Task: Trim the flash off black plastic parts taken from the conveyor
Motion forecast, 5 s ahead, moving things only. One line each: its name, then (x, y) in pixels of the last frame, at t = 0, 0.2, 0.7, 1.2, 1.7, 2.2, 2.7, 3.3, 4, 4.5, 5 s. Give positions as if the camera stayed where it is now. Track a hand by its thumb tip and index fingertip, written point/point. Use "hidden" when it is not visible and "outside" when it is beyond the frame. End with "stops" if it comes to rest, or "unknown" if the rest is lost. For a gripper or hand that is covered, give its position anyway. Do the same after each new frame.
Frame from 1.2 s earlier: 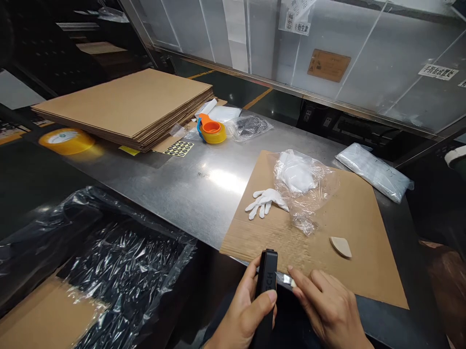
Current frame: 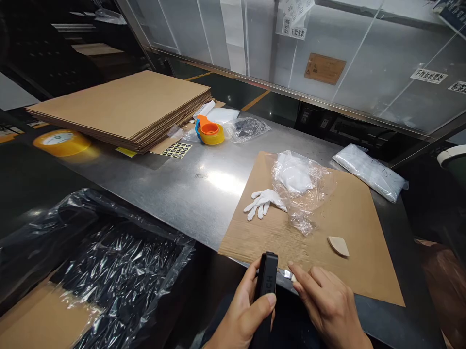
black plastic housing: (266, 294) (265, 296) (262, 296) (265, 301) (269, 304) (270, 308) (267, 293) (264, 277) (263, 280) (263, 282) (265, 283)
silver utility knife: (291, 277) (293, 267) (302, 270) (300, 270) (303, 258) (304, 262) (305, 265) (291, 272) (294, 277) (296, 285) (295, 287)
left hand: (273, 291)/(269, 260) (273, 291)/(269, 260) (267, 287)/(277, 295) (272, 293)/(284, 301) (273, 297)/(289, 297) (276, 298)/(289, 299) unknown
right hand: (297, 286)/(289, 265) (300, 277)/(292, 258) (299, 276)/(293, 255) (285, 273)/(277, 255) (288, 258)/(293, 284) (285, 265)/(285, 279) (286, 266)/(282, 264) (271, 286)/(274, 250) (269, 293)/(270, 263) (268, 298)/(269, 263) (268, 301)/(271, 263)

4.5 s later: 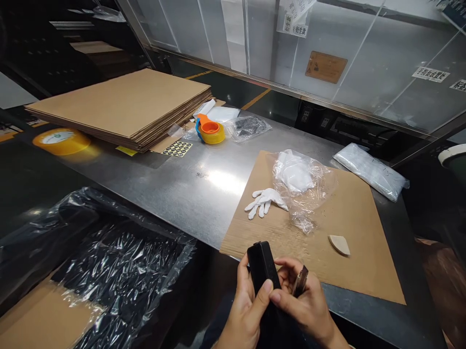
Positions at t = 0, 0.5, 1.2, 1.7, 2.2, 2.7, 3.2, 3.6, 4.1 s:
black plastic housing: (266, 280) (267, 281) (270, 290) (271, 293) (271, 294) (270, 290) (271, 278) (298, 286) (297, 284)
silver utility knife: (300, 283) (299, 285) (305, 263) (307, 262) (307, 258) (304, 242) (295, 241) stops
left hand: (267, 275)/(253, 248) (267, 277)/(257, 248) (270, 284)/(264, 252) (271, 285)/(268, 251) (272, 286)/(271, 253) (267, 287)/(265, 251) (264, 271)/(249, 243) (278, 302)/(292, 278) (284, 317)/(293, 280)
right hand: (271, 296)/(272, 261) (271, 299)/(273, 261) (281, 262)/(277, 264) (282, 264)/(281, 265) (285, 253)/(282, 262) (303, 243)/(301, 241) (284, 316)/(284, 273) (322, 264)/(311, 264) (310, 254)/(302, 259)

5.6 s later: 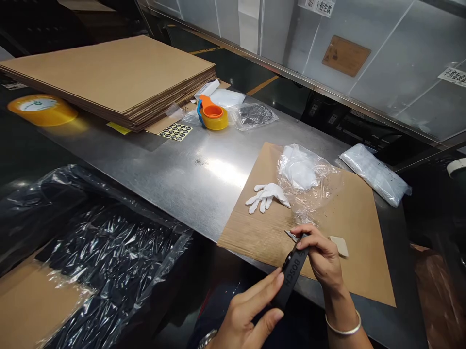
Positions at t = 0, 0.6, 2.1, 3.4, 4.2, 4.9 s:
black plastic housing: (291, 270) (289, 271) (287, 240) stops
small clear plastic bag: hidden hidden hidden (307, 187) (310, 195) (307, 202)
left hand: (278, 313)/(287, 274) (273, 313)/(273, 294) unknown
right hand: (304, 241)/(297, 251) (302, 238)/(296, 245) (309, 179)/(310, 175) (311, 185)/(310, 181) (315, 190)/(317, 195) (314, 193)/(313, 197)

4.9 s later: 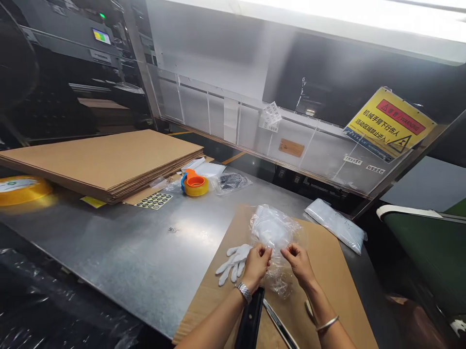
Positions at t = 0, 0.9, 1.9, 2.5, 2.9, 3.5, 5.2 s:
black plastic housing: (250, 319) (250, 319) (252, 338) outside (229, 341) (194, 336) hidden
small clear plastic bag: (277, 260) (276, 257) (220, 295) (219, 313) (227, 332) (202, 331) hidden
left hand: (272, 248)/(272, 252) (277, 244)/(275, 247) (223, 299)/(231, 294) (220, 311)/(224, 319) (223, 338)/(233, 323) (151, 345)/(156, 321) unknown
right hand: (281, 249)/(282, 253) (281, 257)/(285, 266) (254, 346)/outside outside (242, 343)/(239, 342) (207, 324)/outside (368, 264)/(363, 268)

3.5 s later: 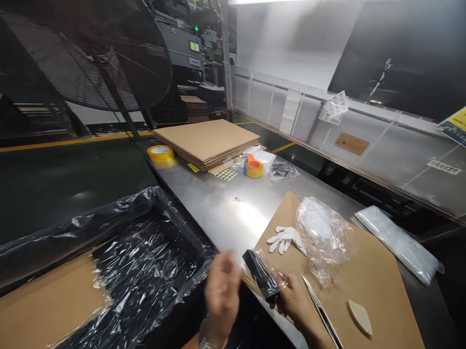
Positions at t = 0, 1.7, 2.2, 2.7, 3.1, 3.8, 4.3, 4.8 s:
beige wedge-shaped block: (360, 318) (360, 318) (360, 318) (360, 318) (355, 309) (329, 324) outside (301, 316)
black plastic housing: hidden outside outside (375, 300) (326, 317) (317, 327) (310, 294) (319, 311)
right hand: (269, 273)/(268, 292) (452, 289)/(441, 293) unknown

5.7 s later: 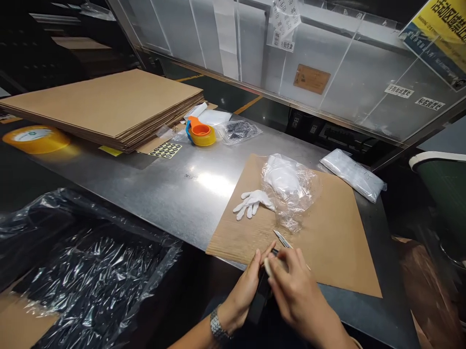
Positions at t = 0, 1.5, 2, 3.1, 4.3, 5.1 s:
silver utility knife: (287, 245) (287, 245) (287, 250) (244, 297) stops
beige wedge-shaped block: (268, 268) (322, 246) stops
black plastic housing: (261, 293) (253, 278) (249, 264) (223, 247) stops
left hand: (262, 251)/(275, 246) (261, 262)/(263, 250) (240, 240)/(259, 246) (213, 233)/(237, 234) (211, 234)/(230, 222) (204, 240)/(222, 223)
right hand: (274, 282)/(263, 261) (320, 247)/(324, 237) (290, 251)/(288, 253) (254, 304)/(253, 332) (254, 307)/(256, 333) (248, 304)/(247, 331)

